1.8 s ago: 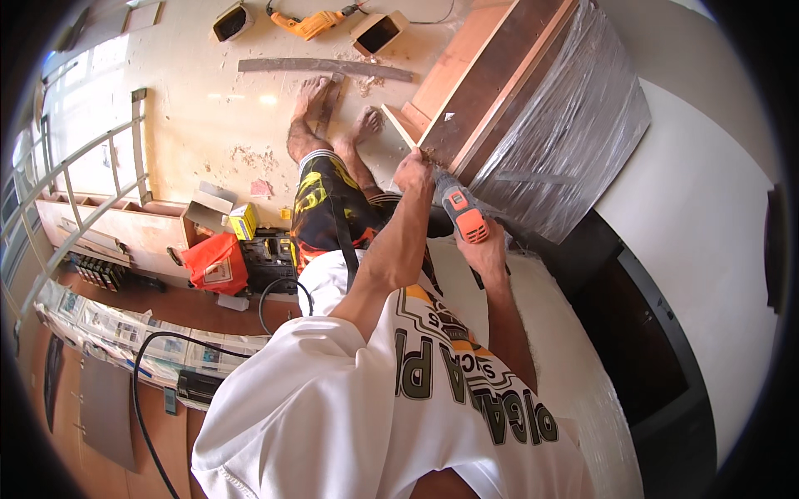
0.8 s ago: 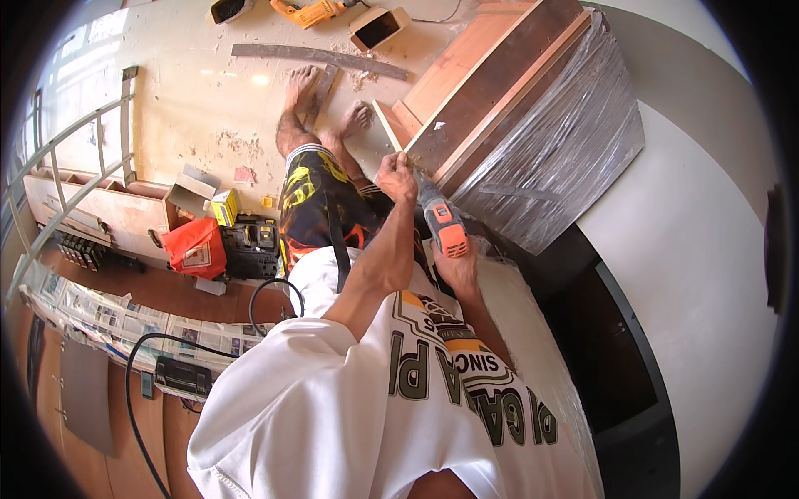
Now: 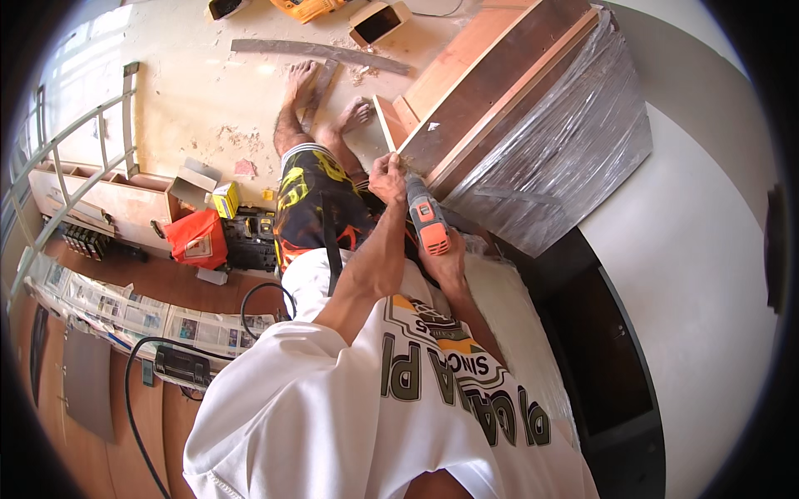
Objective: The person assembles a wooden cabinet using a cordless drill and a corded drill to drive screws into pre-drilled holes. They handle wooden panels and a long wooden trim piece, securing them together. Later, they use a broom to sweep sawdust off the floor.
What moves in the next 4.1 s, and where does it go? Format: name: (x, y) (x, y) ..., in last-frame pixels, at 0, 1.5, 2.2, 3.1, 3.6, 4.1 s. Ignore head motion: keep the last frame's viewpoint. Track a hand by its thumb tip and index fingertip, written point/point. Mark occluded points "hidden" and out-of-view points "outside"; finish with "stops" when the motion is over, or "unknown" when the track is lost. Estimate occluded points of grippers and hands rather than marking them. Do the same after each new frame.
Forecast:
orange and black cordless drill: (427, 221) (428, 212) (432, 209) (468, 227) (454, 238) (446, 234)
left hand: (393, 154)/(392, 154) (393, 153)/(393, 153) (395, 154)/(395, 153) (416, 165)/(393, 146) (417, 142)/(406, 127) (416, 144)/(403, 121)
right hand: (422, 237)/(428, 229) (420, 229)/(427, 226) (423, 228)/(430, 224) (448, 239)/(451, 243) (430, 245)/(435, 244) (423, 246)/(431, 245)

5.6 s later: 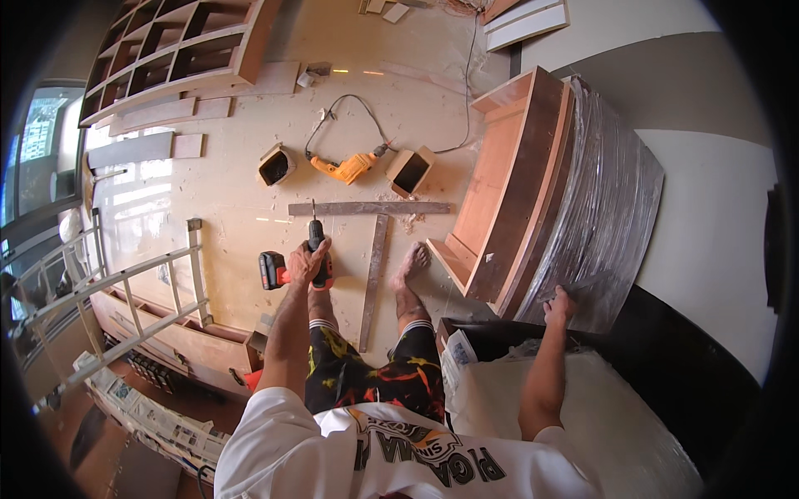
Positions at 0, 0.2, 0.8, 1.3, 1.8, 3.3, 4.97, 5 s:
orange and black cordless drill: (303, 262) (289, 258) (268, 245) (266, 224) (249, 203) (258, 215) (319, 17) (321, 10)
yellow corded drill: (351, 167) (351, 167) (351, 167) (351, 167) (351, 167) (351, 167) (417, 9) (418, 2)
larger cardboard screw box: (409, 172) (409, 172) (409, 172) (409, 172) (409, 172) (341, 31) (314, 17) (314, 17)
steel ruler: hidden hidden (578, 264) (419, 185) (442, 178) (363, 16) hidden hidden
left hand: (329, 242)/(314, 251) (313, 245)/(297, 252) (291, 233)/(278, 237) (279, 206)/(276, 206) (264, 188)/(255, 205) (265, 188)/(267, 198) outside/(329, 7) outside
right hand: (561, 286)/(560, 294) (568, 301)/(568, 303) (565, 293)/(560, 293) (412, 212)/(417, 225) (419, 203)/(425, 198) (364, 38)/(367, 38) (416, 7)/(432, 18) (417, 0)/(432, 12)

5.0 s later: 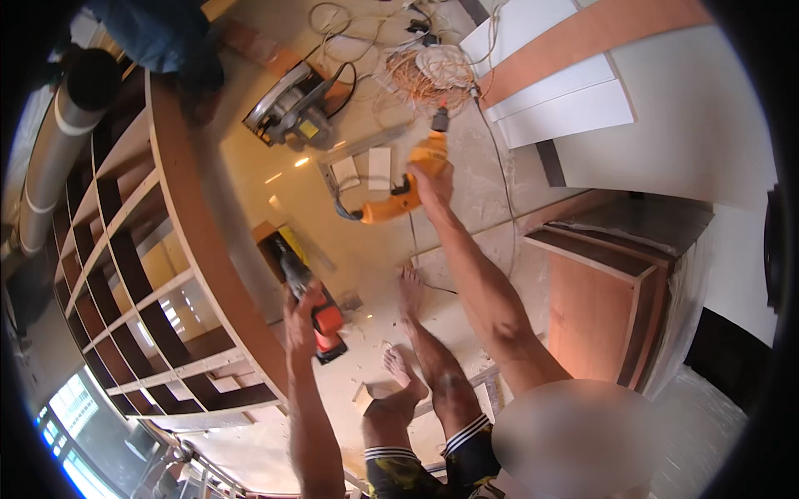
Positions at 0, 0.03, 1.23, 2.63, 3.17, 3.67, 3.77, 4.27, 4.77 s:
orange and black cordless drill: (318, 312) (311, 301) (277, 188) (291, 180) (291, 180) (291, 180) (291, 180) (291, 180) hidden
yellow corded drill: (416, 178) (408, 163) (377, 143) (377, 143) (377, 143) (377, 143) (377, 143) (377, 143) hidden
dark wooden strip: (478, 378) (478, 378) (478, 378) (478, 378) (478, 378) (478, 378) (478, 378) (478, 378) (460, 405)
long light wooden trim piece: (499, 230) (499, 230) (499, 230) (463, 334) (370, 159) (369, 62) (365, 64) (365, 64) hidden
left hand: (319, 297)/(319, 292) (310, 277)/(310, 276) (260, 163)/(268, 169) (380, 327)/(382, 310) (291, 327)/(300, 298) (276, 305)/(287, 280) (288, 310)/(301, 284) (376, 355)/(387, 338) (477, 392)/(496, 386)
right hand: (414, 180)/(439, 174) (406, 165)/(432, 161) (415, 195)/(423, 190) (377, 462)/(399, 450) (396, 330)/(416, 312) (398, 126)/(413, 112) (395, 190)/(408, 177) (417, 395)/(425, 398) (410, 414)/(418, 416)

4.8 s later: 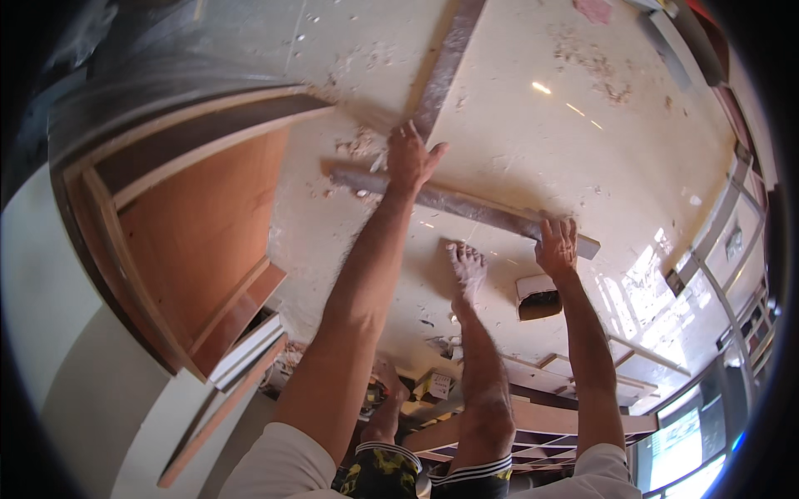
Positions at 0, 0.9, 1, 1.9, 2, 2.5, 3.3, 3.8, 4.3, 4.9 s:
small cardboard screw box: (539, 298) (539, 298) (542, 300) (554, 367) (554, 367) (554, 367) hidden hidden hidden hidden
dark wooden strip: (468, 207) (672, 220) (678, 240) stops
dark wooden strip: (449, 56) (581, 165) (584, 184) (666, 272) (699, 257) stops
left hand: (442, 147)/(408, 121) (532, 264)/(506, 239) (526, 274)/(503, 237) (627, 327)/(599, 292) (622, 317)/(596, 275) (302, 237)/(291, 193) (135, 128)/(196, 62) unknown
right hand: (543, 239)/(544, 221) (581, 277)/(607, 273) (551, 296)/(574, 293) (426, 389)/(426, 386) (395, 389)/(396, 383) (488, 438)/(477, 436) (736, 400)/(728, 390) (702, 440)/(710, 419) unknown

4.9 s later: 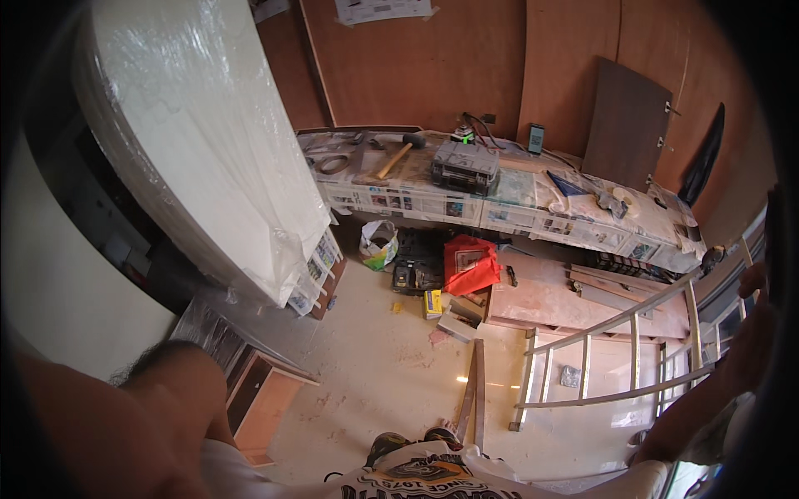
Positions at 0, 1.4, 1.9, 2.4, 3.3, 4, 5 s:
straw broom: hidden hidden hidden hidden (668, 450) hidden (210, 466)
right hand: (736, 284)/(735, 260) (156, 468)/(97, 357) (508, 413)/(511, 407) (509, 461)/(509, 464) outside (559, 433)/(564, 433) (262, 454)/(258, 455)

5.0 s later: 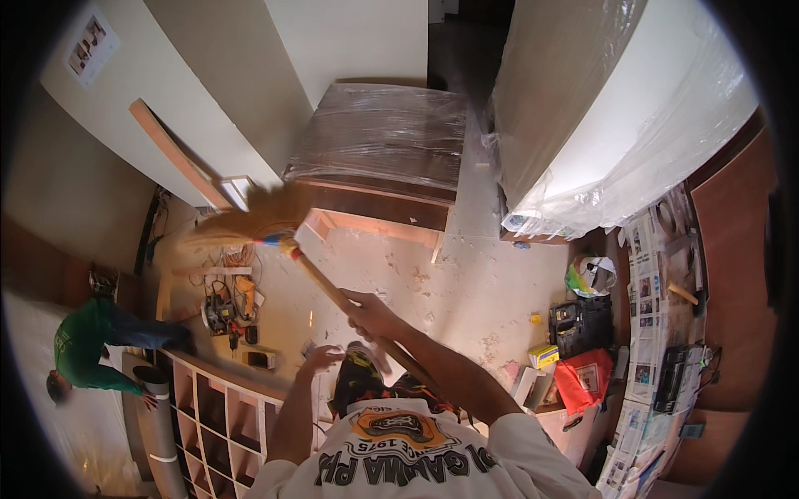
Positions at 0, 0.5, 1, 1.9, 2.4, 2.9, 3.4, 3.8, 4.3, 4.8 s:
straw broom: (291, 249) (388, 234) (168, 247) (484, 306) (484, 174) (464, 205) (476, 257) (395, 321) (344, 269) (325, 364)
left hand: (341, 358)/(336, 354) (297, 354)/(298, 353) (258, 373)/(253, 378) (342, 224)/(340, 212) (433, 195)/(424, 177) (434, 193)/(430, 181) (392, 210)/(377, 197) (372, 431)/(359, 433) (422, 450)/(421, 452) (417, 456)/(422, 458)
right hand: (347, 309)/(341, 296) (389, 300)/(395, 292) (206, 281)/(211, 272) (456, 346)/(455, 344) (486, 224)/(481, 224) (470, 252)/(473, 257) (510, 313)/(512, 304) (440, 356)/(440, 348) (379, 284)/(382, 284) (395, 372)/(392, 360)

